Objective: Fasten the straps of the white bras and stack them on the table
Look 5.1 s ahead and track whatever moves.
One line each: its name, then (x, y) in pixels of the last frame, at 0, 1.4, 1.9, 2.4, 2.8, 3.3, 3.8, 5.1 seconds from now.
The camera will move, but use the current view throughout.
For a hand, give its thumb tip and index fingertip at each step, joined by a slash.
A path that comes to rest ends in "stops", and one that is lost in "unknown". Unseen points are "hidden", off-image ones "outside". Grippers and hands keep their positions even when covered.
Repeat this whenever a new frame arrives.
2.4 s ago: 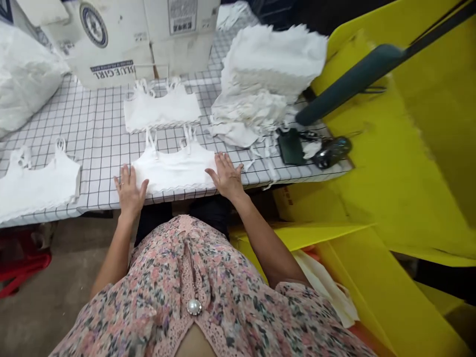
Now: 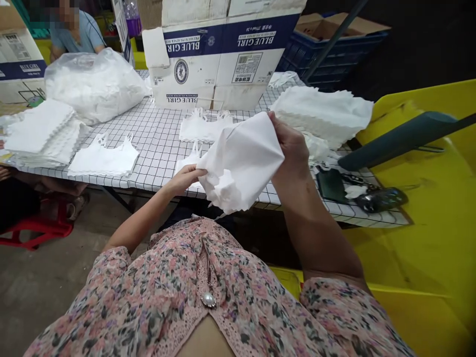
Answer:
white bra with scalloped hem: (242, 162) (189, 95) (208, 93) (256, 68) (234, 80) (228, 110) (229, 121) (238, 99)
left hand: (213, 172)/(209, 176) (194, 43)/(215, 75) unknown
right hand: (259, 112)/(253, 132) (231, 109)/(226, 108) (232, 61)/(229, 75) outside (225, 40)/(234, 45) (220, 75)/(226, 69) (240, 92)/(241, 95) unknown

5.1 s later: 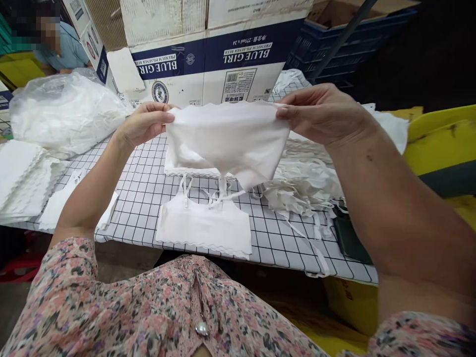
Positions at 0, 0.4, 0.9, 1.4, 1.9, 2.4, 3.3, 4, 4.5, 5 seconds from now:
white bra with scalloped hem: (227, 141) (231, 157) (228, 147) (261, 164) (241, 163) (242, 151) (228, 133) (225, 87) (216, 158) (209, 210)
left hand: (175, 119)/(169, 119) (219, 141)/(213, 139) (198, 119)/(186, 131) (239, 147)/(244, 130) (233, 144)/(222, 149) (193, 140)/(183, 145) (165, 119)/(155, 115) (165, 75)/(163, 62) (168, 150)/(164, 151) (163, 219)/(171, 220)

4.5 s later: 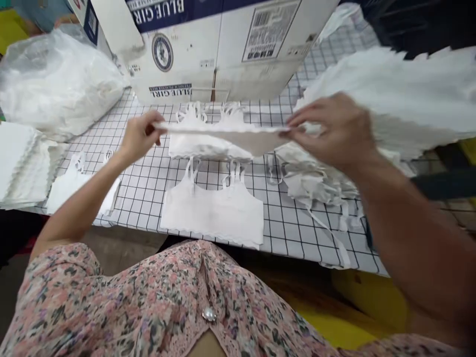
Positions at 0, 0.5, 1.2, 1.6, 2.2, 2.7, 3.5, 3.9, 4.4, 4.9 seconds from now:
white bra with scalloped hem: (227, 137) (216, 196) (216, 208) (218, 212) (216, 216) (219, 219) (217, 218) (216, 221) (215, 214) (215, 214)
left hand: (169, 129)/(165, 129) (167, 206)/(175, 206) (166, 218)/(173, 217) (194, 219)/(196, 197) (172, 152)/(175, 148) (170, 143)/(173, 136) (183, 138)/(188, 139) (186, 136)/(181, 136) (181, 136)/(177, 134) (170, 181)/(169, 182)
right hand: (275, 132)/(281, 132) (269, 213)/(264, 217) (265, 243)/(258, 242) (229, 234)/(234, 207) (192, 131)/(194, 138) (181, 126)/(187, 131) (194, 135)/(192, 136) (191, 133)/(189, 137) (178, 128)/(178, 139) (177, 154)/(184, 162)

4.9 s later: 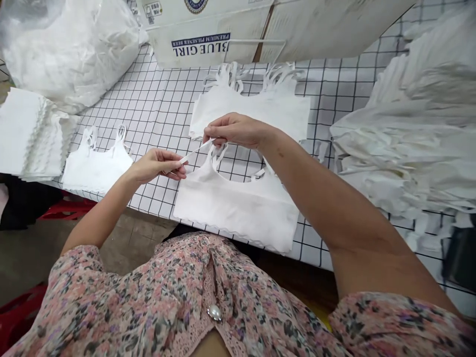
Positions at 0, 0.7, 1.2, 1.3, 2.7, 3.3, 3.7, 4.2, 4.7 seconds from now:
white bra with scalloped hem: (235, 206) (235, 208) (239, 208) (239, 209) (242, 209) (240, 208) (238, 209) (246, 219) (248, 222)
left hand: (187, 166)/(186, 167) (188, 156)/(184, 162) (182, 154)/(183, 157) (187, 170)/(188, 172) (177, 203)/(190, 207) (215, 166)/(225, 170) (212, 189)/(211, 183) (215, 193)/(214, 194) (216, 193)/(215, 195)
right hand: (198, 133)/(206, 143) (200, 141)/(197, 142) (207, 189)/(197, 181) (207, 190)/(198, 178) (211, 189)/(202, 178) (206, 181)/(209, 186) (234, 164)/(239, 163) (220, 186)/(221, 191) (221, 187)/(221, 193)

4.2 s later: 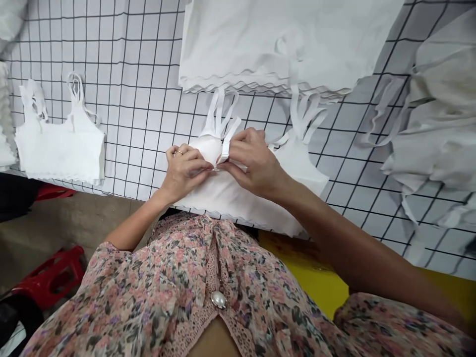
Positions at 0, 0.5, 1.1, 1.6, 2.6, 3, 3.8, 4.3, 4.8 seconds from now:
white bra with scalloped hem: (245, 188) (246, 189) (245, 190) (246, 187) (237, 185) (226, 180) (232, 181) (244, 185) (246, 183)
left hand: (213, 169)/(211, 170) (213, 170)/(211, 171) (213, 170)/(212, 172) (212, 170)/(208, 174) (196, 149)/(191, 147) (254, 99)/(259, 100) (271, 55)/(282, 51) (280, 171)/(298, 190) (316, 190)/(319, 196)
right hand: (219, 161)/(220, 167) (220, 162)/(220, 168) (222, 163)/(222, 172) (212, 166)/(218, 173) (345, 90)/(330, 84) (270, 41)/(281, 55) outside (315, 210)/(311, 211) (289, 202)/(286, 200)

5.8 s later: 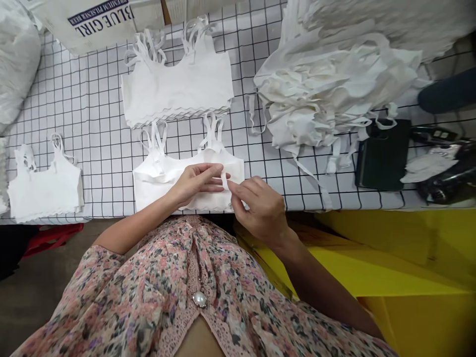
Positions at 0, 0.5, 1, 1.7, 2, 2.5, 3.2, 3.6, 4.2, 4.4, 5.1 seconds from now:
left hand: (229, 165)/(227, 173) (233, 165)/(237, 169) (222, 125)/(224, 136) (228, 159)/(219, 163) (213, 165)/(207, 163) (206, 176)/(208, 178) (206, 178)/(208, 181) (208, 181)/(209, 183) (208, 180)/(208, 183) (207, 176)/(209, 178) (207, 169)/(208, 172)
right hand: (234, 189)/(221, 189) (214, 188)/(222, 191) (229, 187)/(229, 191) (217, 159)/(216, 151) (217, 154)/(218, 159) (212, 177)/(211, 180) (210, 178)/(210, 180) (213, 177)/(210, 181) (213, 173)/(220, 183) (213, 169)/(218, 173) (214, 126)/(218, 128)

